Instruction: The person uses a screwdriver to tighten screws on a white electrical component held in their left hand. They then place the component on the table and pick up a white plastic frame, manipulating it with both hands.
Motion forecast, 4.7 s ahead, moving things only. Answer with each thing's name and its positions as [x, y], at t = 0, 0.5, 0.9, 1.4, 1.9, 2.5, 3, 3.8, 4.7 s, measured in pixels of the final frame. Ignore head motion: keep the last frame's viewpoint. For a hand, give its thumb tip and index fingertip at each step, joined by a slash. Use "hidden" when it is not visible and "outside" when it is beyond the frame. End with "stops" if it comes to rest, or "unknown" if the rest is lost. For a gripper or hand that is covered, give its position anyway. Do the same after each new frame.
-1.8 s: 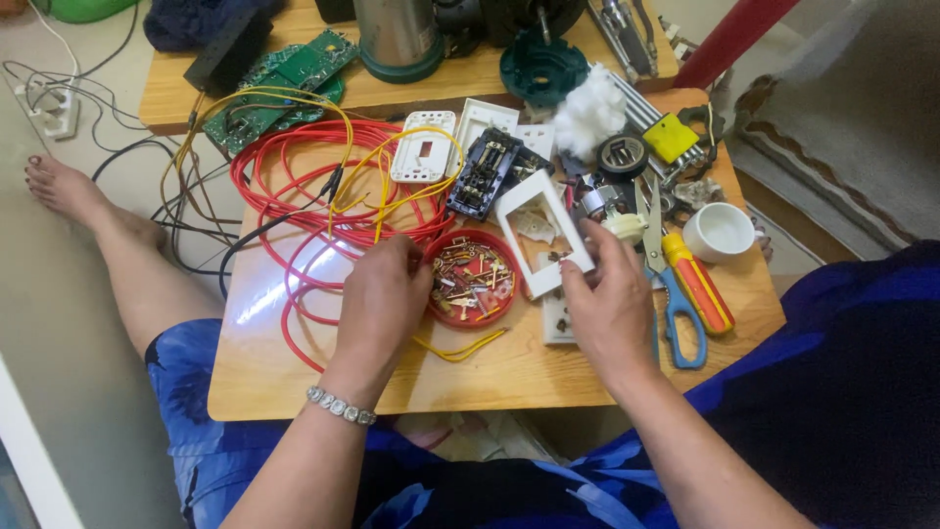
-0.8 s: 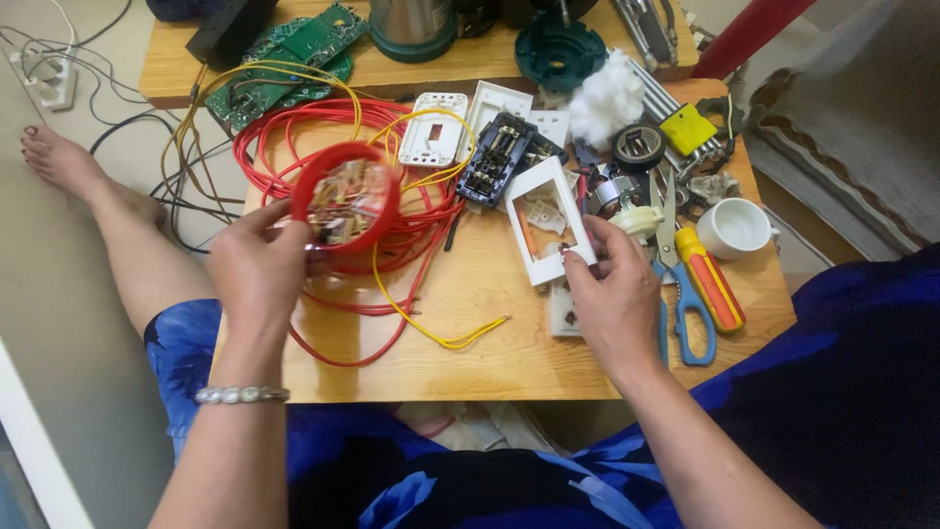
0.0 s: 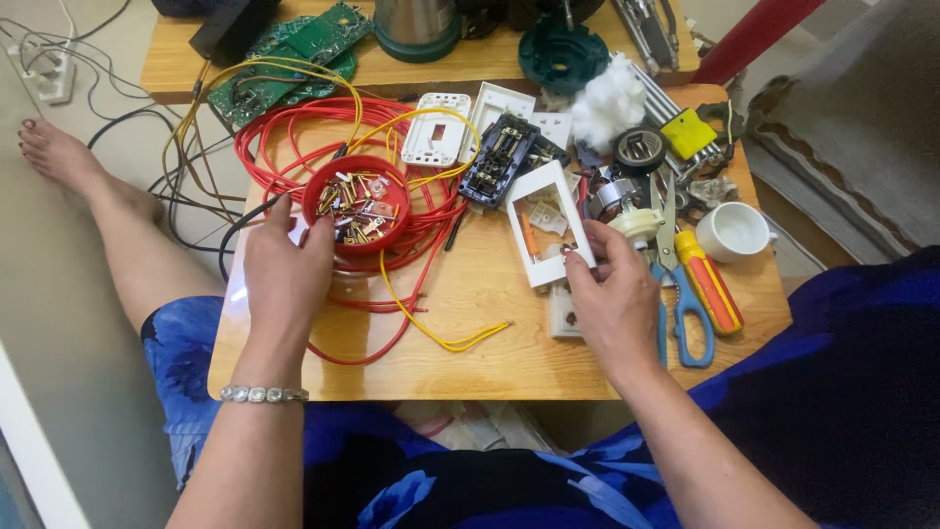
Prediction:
left hand: [321, 223]/[289, 198] [406, 251]/[414, 242] [417, 251]/[423, 246] [421, 258]/[419, 248] [423, 253]/[414, 241] [404, 263]/[388, 251] [405, 265]/[390, 253] [436, 255]/[427, 244] [417, 264]/[416, 246]

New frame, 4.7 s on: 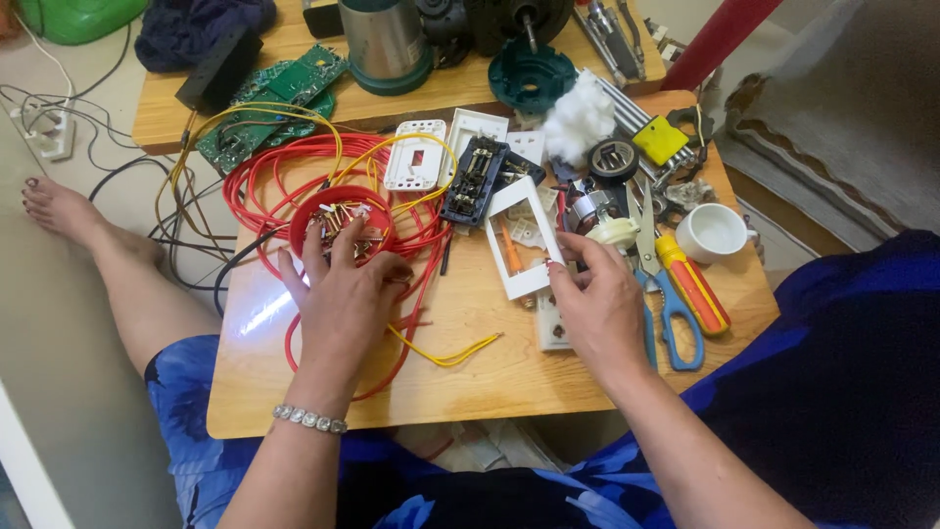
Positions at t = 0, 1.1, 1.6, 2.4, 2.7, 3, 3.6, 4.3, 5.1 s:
white plastic faceplate frame: [523, 238] [515, 241] [507, 252] [469, 268] stops
black socket module with bluish edge: [474, 181] [474, 181] [474, 181] [474, 181] [477, 176] [470, 161] [363, 151] [364, 133] [364, 133]
black socket module with brass contacts: [520, 170] [520, 170] [520, 170] [520, 170] [520, 170] [520, 170] [520, 170] [503, 157] [351, 136]
left hand: [404, 288]/[402, 271] [318, 199]/[318, 204] [441, 249]/[432, 236] [471, 244]/[445, 214] [493, 218]/[444, 189] [479, 196]/[444, 178] [376, 182]/[334, 164] [528, 206]/[527, 160] [357, 186]/[343, 155]
right hand: [555, 266]/[561, 235] [547, 271]/[556, 240] [540, 285]/[541, 269] [535, 286]/[529, 281] [538, 284]/[529, 276] stops

